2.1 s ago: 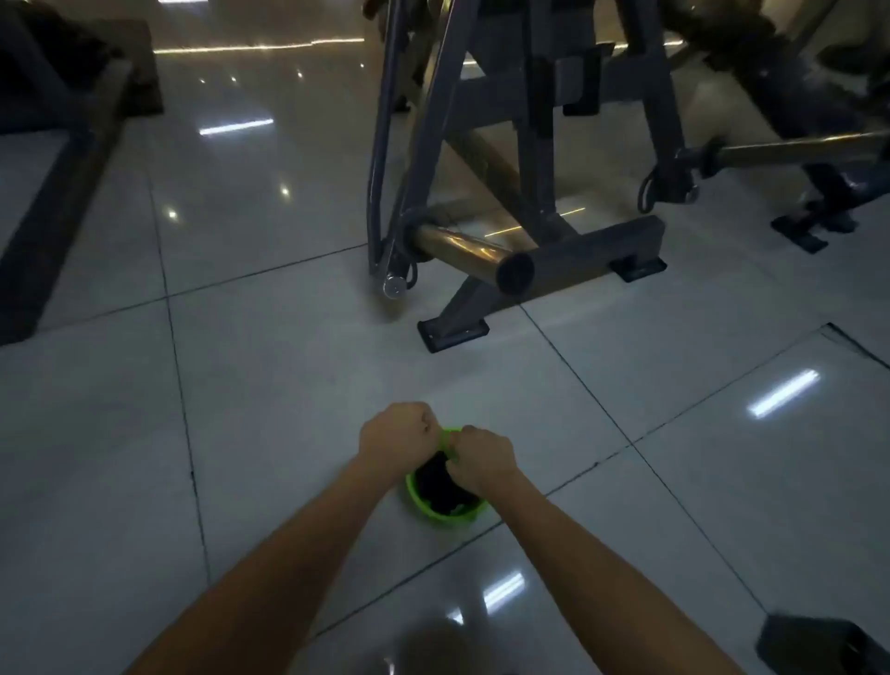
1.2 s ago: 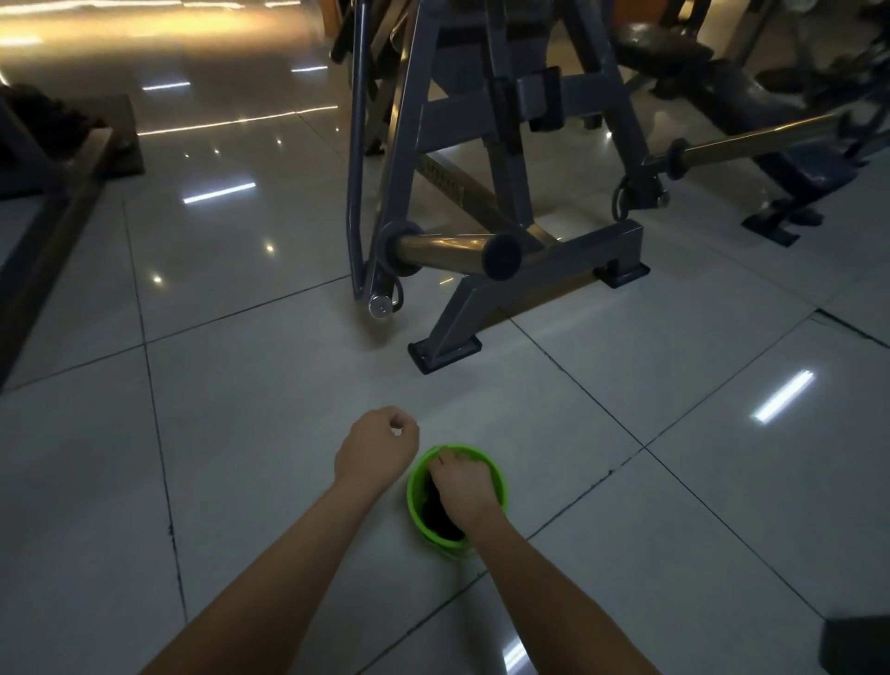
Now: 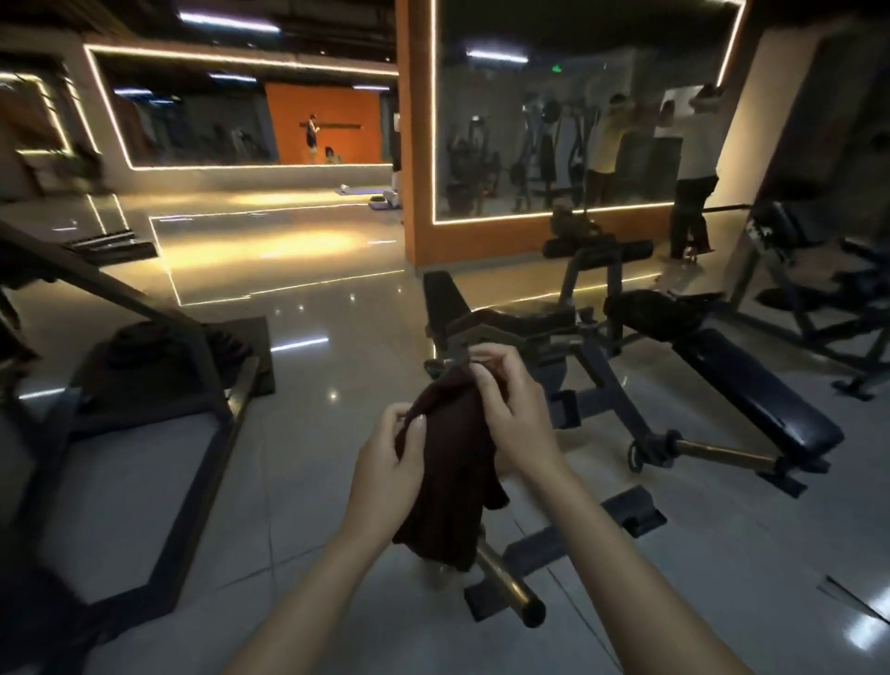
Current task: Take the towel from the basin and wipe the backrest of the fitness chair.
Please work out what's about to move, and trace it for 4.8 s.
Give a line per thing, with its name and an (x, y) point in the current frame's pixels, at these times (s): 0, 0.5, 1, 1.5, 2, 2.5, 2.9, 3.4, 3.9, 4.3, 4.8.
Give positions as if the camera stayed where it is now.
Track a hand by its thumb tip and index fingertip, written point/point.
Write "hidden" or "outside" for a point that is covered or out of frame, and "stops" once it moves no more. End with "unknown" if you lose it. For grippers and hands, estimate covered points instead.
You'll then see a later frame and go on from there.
dark brown towel: (448, 466) (166, 92) outside outside outside outside outside outside outside outside outside
left hand: (421, 412)/(431, 413) outside/(194, 34) outside outside outside outside outside outside outside outside outside
right hand: (474, 368)/(466, 353) outside/(229, 14) outside outside outside outside outside outside outside outside outside

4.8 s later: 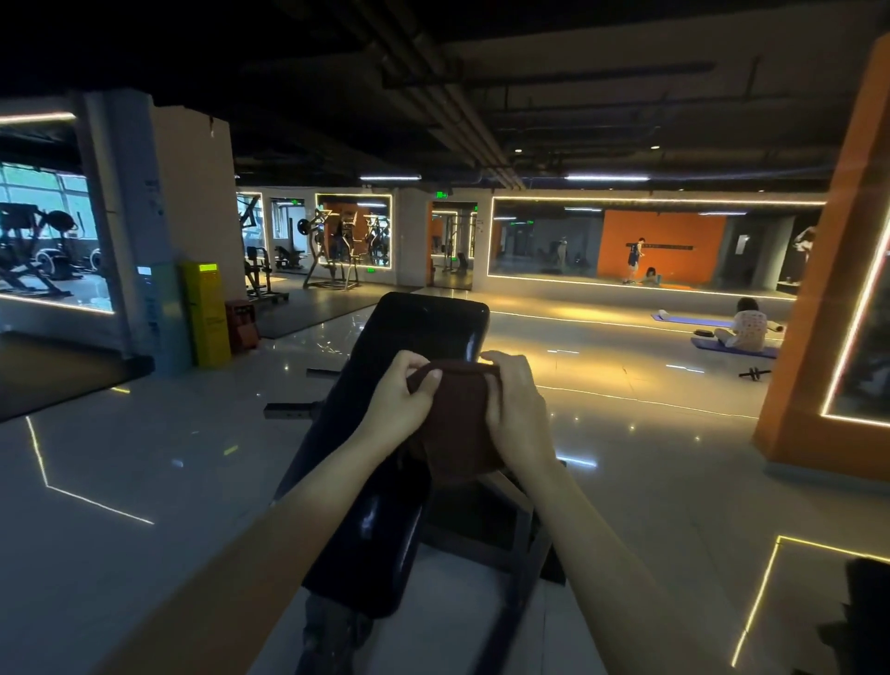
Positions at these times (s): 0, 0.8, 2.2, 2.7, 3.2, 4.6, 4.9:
dark brown towel: (456, 420) (454, 367) (468, 315) (429, 327) (411, 323) (447, 357) (466, 324)
left hand: (436, 370)/(433, 370) (440, 340)/(442, 338) (423, 332)/(416, 316) (403, 352)/(400, 334) (401, 353)/(399, 337) (404, 364)/(397, 337) (403, 365)/(398, 338)
right hand: (492, 375)/(482, 357) (485, 338)/(478, 336) (448, 318)/(465, 304) (417, 333)/(415, 322) (393, 327)/(390, 314) (434, 367)/(426, 357) (458, 332)/(450, 322)

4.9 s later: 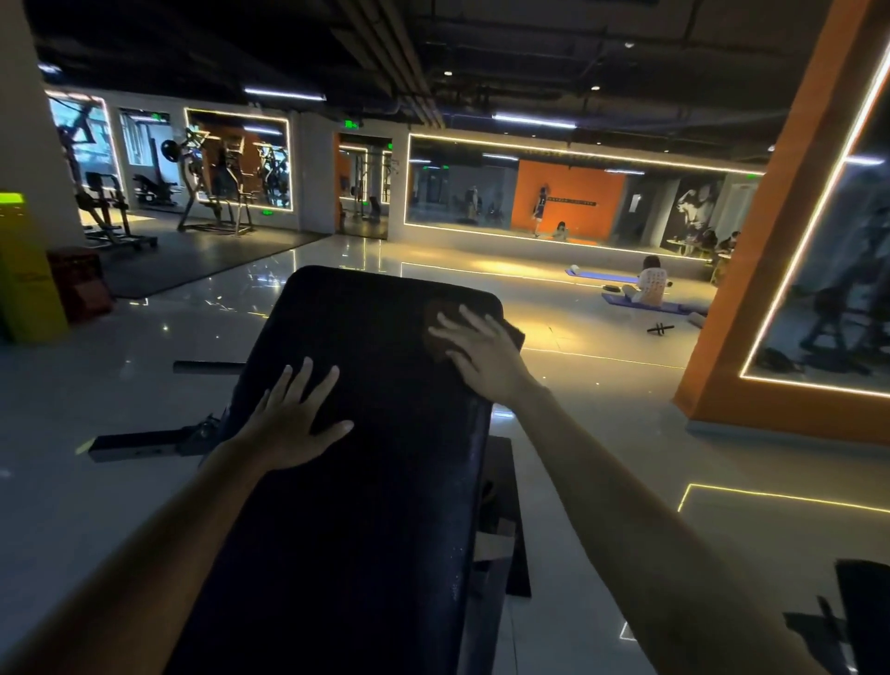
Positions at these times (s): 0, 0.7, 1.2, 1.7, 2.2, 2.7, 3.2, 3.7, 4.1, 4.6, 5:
dark brown towel: (467, 335) (457, 474) (469, 330) (443, 513) (464, 312) (446, 492) (503, 336) (470, 447) (467, 409) (471, 383) (447, 537)
right hand: (453, 353)/(434, 330) (435, 495)/(408, 471) (452, 337)/(436, 315) (414, 545)/(382, 521) (466, 327)/(451, 304) (425, 510)/(404, 488) (502, 340)/(486, 314) (465, 458)/(443, 440) (467, 413)/(442, 387) (468, 391)/(448, 367) (436, 555)/(409, 534)

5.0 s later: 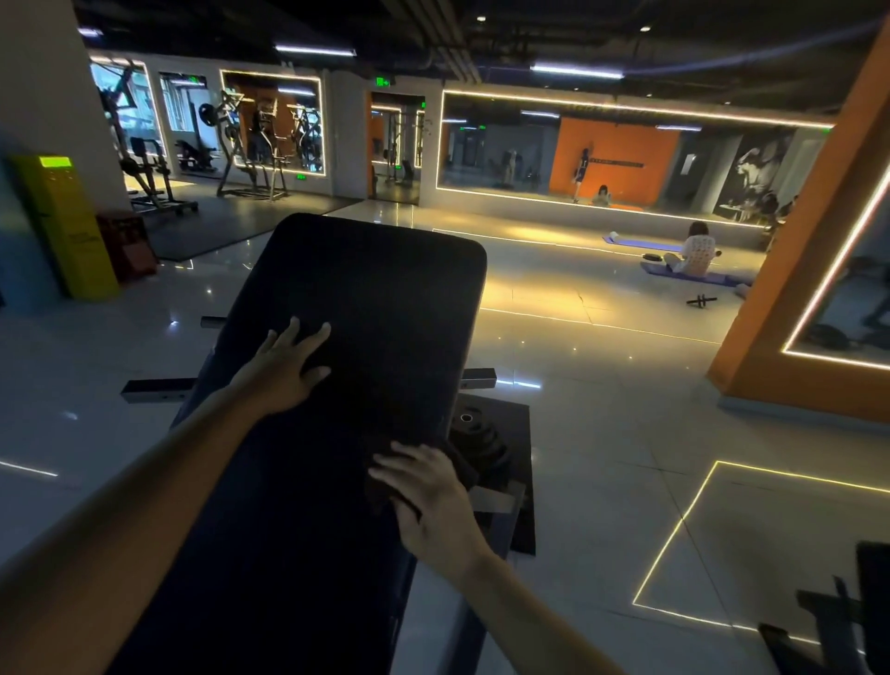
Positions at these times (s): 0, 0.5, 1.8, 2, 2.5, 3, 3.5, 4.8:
dark brown towel: (410, 476) (460, 284) (472, 298) (484, 248) (483, 303) (468, 382) (452, 450) (413, 394)
left hand: (327, 370)/(323, 319) (327, 369)/(322, 319) (405, 354)/(386, 313) (401, 355)/(384, 314) (402, 353)/(385, 312) (406, 353)/(383, 309) (395, 374)/(382, 320) (366, 422)/(372, 373)
right hand: (397, 492)/(373, 470) (463, 295)/(442, 267) (471, 300)/(456, 269) (490, 253)/(486, 227) (477, 319)/(477, 294) (459, 395)/(457, 365) (440, 467)/(436, 436) (410, 412)/(401, 385)

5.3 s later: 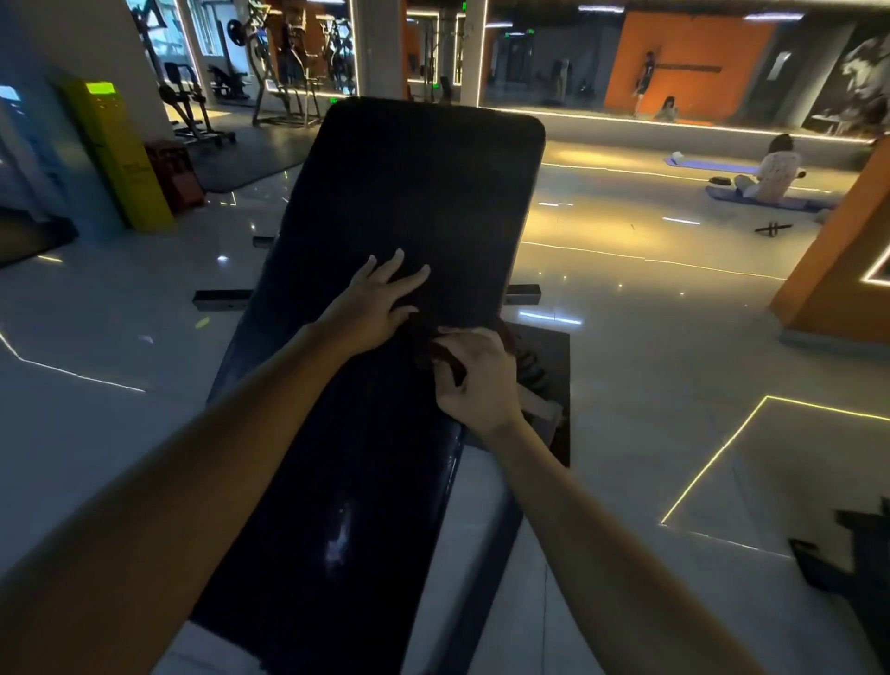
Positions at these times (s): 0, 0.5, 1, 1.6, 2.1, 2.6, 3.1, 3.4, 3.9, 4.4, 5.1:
dark brown towel: (452, 351) (430, 406) (464, 287) (513, 162) (382, 240) (471, 112) (349, 161) (440, 111) (379, 197) (401, 170) (460, 217)
left hand: (413, 307)/(421, 262) (384, 343)/(403, 304) (381, 350)/(366, 296) (385, 347)/(370, 285) (388, 348)/(374, 276) (387, 351)/(376, 276) (385, 353)/(372, 274) (383, 354)/(374, 262) (391, 320)/(380, 234) (386, 316)/(377, 233) (385, 313)/(371, 242)
right hand: (442, 362)/(432, 345) (420, 436)/(403, 400) (430, 296)/(424, 255) (481, 155)/(481, 108) (383, 247)/(355, 213) (467, 115)/(482, 88) (360, 168)/(334, 126) (433, 127)/(438, 82) (386, 203)/(357, 165) (398, 183)/(382, 141) (430, 223)/(430, 185)

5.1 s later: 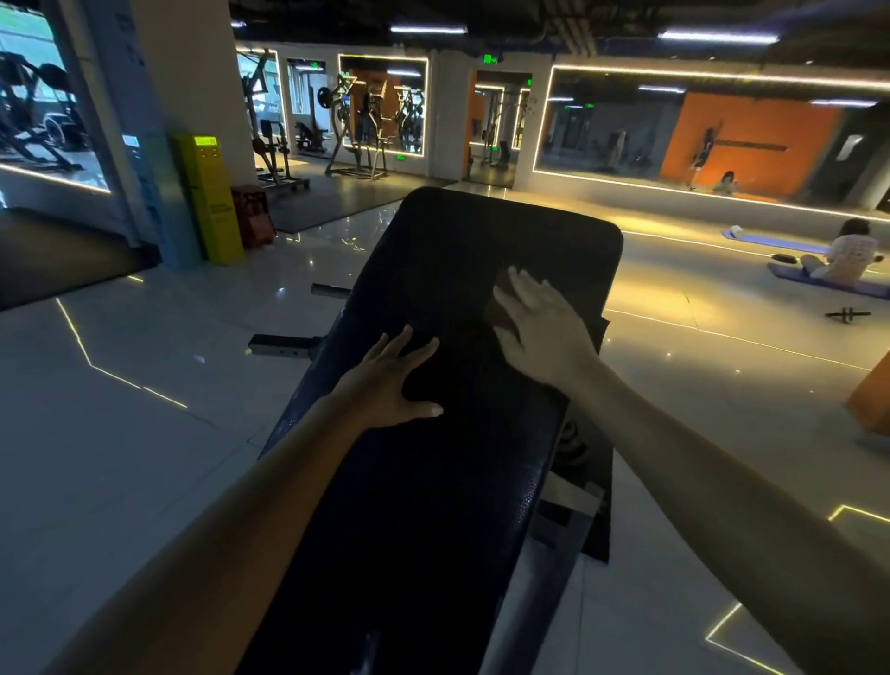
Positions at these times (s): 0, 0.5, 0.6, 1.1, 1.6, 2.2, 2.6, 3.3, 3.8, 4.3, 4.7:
dark brown towel: (528, 317) (473, 488) (468, 504) (509, 424) (467, 571) (497, 550) (476, 614) (492, 639) (492, 663) outside (499, 608)
left hand: (440, 410)/(434, 333) (445, 401)/(444, 356) (453, 406)/(450, 361) (451, 490)/(444, 412) (445, 499)/(447, 428) (437, 529)/(448, 463) (434, 535)/(448, 470) (434, 533)/(447, 467) (436, 534)/(451, 476) (441, 586)/(462, 520) (435, 579)/(465, 522)
right hand: (497, 322)/(500, 281) (433, 520)/(429, 473) (438, 543)/(423, 490) (520, 452)/(495, 403) (479, 608)/(443, 555) (499, 575)/(475, 517) (472, 641)/(466, 577) (460, 632)/(494, 593) (477, 653)/(513, 604) outside/(479, 640) (495, 591)/(514, 565)

